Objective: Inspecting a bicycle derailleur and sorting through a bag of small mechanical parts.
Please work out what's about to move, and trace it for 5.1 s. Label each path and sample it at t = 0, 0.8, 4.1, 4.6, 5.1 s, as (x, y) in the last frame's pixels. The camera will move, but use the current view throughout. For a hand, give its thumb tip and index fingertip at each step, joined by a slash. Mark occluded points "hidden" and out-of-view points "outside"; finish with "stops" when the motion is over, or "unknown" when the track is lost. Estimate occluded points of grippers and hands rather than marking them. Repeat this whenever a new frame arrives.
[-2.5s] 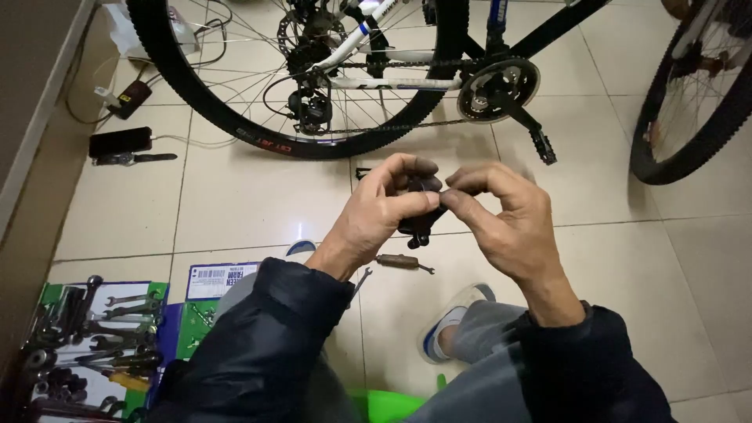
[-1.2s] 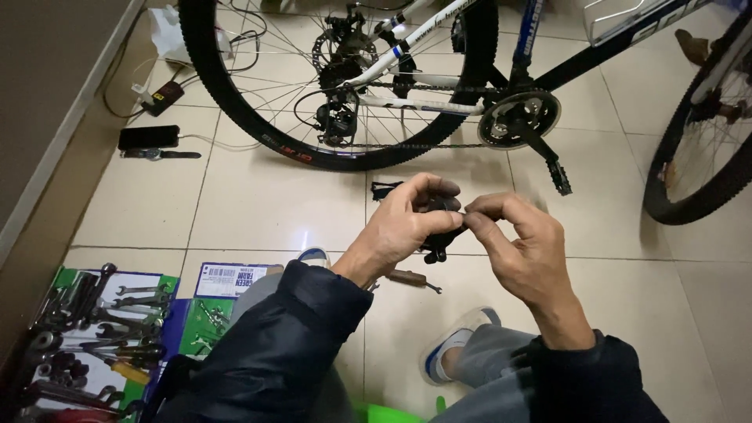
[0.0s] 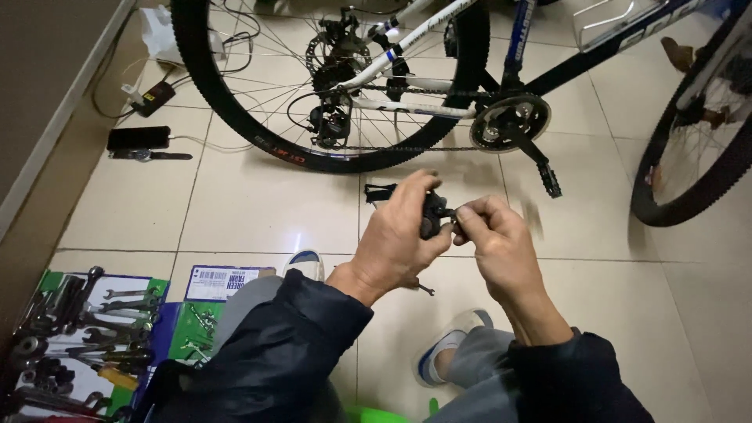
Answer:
black derailleur part: (432, 215) (351, 193) hidden hidden (374, 208)
left hand: (447, 224)/(437, 178) (349, 170)/(353, 169) (229, 297)/(236, 290) (220, 393)/(214, 391) (254, 360)/(260, 366)
right hand: (463, 210)/(456, 215) (407, 286)/(411, 285) unknown

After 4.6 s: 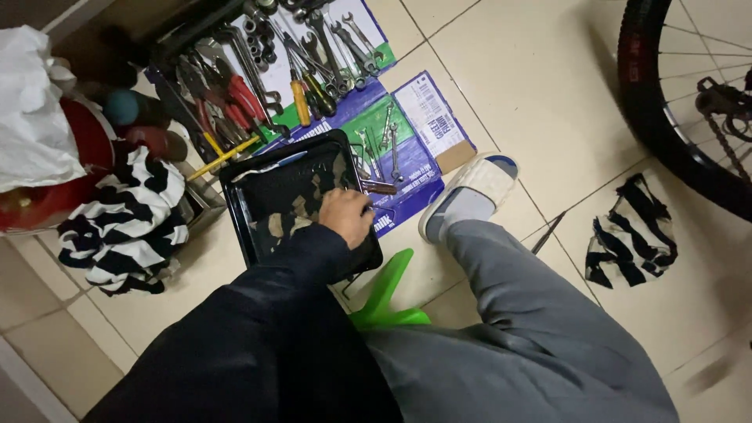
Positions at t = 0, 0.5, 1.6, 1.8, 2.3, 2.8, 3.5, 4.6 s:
L-shaped hex key: hidden hidden (713, 356) outside hidden hidden hidden outside
left hand: (372, 215)/(367, 206) (392, 200)/(389, 208) (750, 304)/outside outside outside outside outside outside

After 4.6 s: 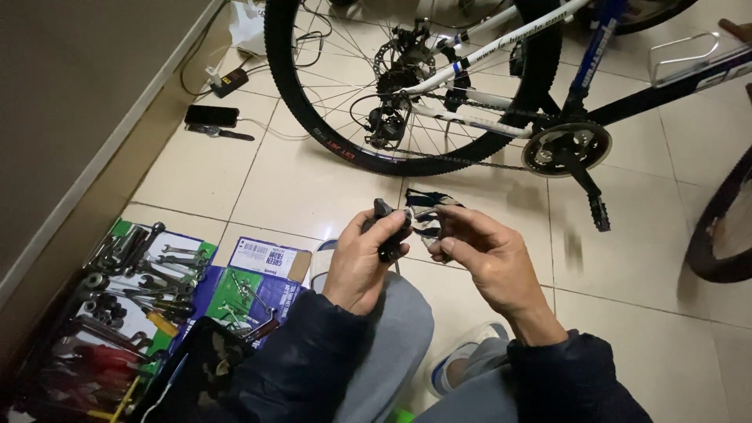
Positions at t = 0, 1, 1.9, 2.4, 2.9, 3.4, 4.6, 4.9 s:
black derailleur part: (389, 230) (382, 221) (390, 204) (365, 124) (294, 179) (156, 322) outside hidden
L-shaped hex key: (425, 215) (433, 224) (443, 214) (406, 163) (407, 151) (358, 236) (295, 280) (255, 322)
left hand: (402, 213)/(393, 213) (417, 224)/(386, 208) (428, 211)/(389, 184) (392, 130)/(374, 124) (320, 178)/(305, 172) (181, 303)/(164, 294) outside unknown
right hand: (440, 244)/(438, 209) (449, 239)/(441, 221) (451, 220)/(448, 208) (411, 179)/(410, 170) (409, 169)/(410, 160) (367, 260)/(366, 241) (311, 294)/(301, 282) (275, 334)/(265, 317)

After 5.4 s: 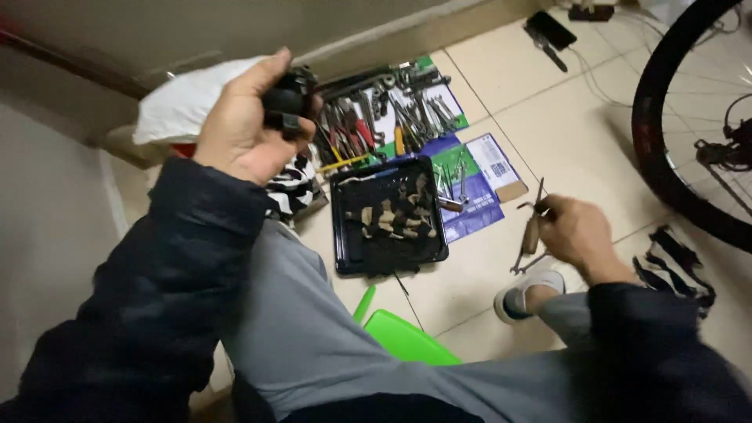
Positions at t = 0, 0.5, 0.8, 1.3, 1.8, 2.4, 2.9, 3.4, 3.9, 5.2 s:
black derailleur part: (288, 101) (255, 113) (213, 151) (210, 231) (218, 241) (228, 147) (296, 66) (309, 89) (305, 82) (333, 81)
L-shaped hex key: (529, 208) (450, 233) (424, 229) (441, 239) (451, 249) hidden hidden hidden (431, 214) (431, 214)
black tray with rag: (388, 216) (388, 216) (388, 216) (388, 216) (388, 216) (388, 216) (381, 210) (394, 206) (457, 164) (476, 119)
left hand: (286, 56)/(287, 71) (252, 85)/(251, 101) (208, 134)/(211, 139) (206, 211)/(214, 213) (213, 223)/(216, 228) (223, 123)/(227, 136) (287, 40)/(297, 47) (302, 69)/(310, 76) (300, 65)/(305, 74) (330, 67)/(339, 76)
right hand: (538, 216)/(535, 206) (444, 247)/(445, 245) (424, 247)/(427, 241) (443, 254)/(445, 246) (450, 257)/(452, 256) (444, 220)/(463, 225) (424, 237)/(427, 239) (438, 244)/(439, 240) (486, 223)/(491, 221) (482, 144)/(485, 152)

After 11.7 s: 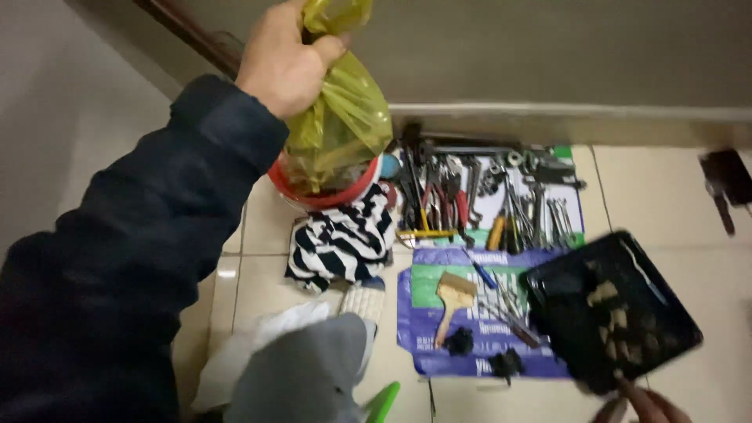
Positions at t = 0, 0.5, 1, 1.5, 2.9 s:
yellow plastic bag of parts: (335, 118) (493, 375) outside (469, 415) (485, 415)
left hand: (347, 37)/(339, 18) (499, 353)/(486, 350) outside/(487, 421) (461, 372)/(448, 377) outside/(459, 420)
right hand: (622, 401)/(631, 373) outside outside outside outside/(483, 422)

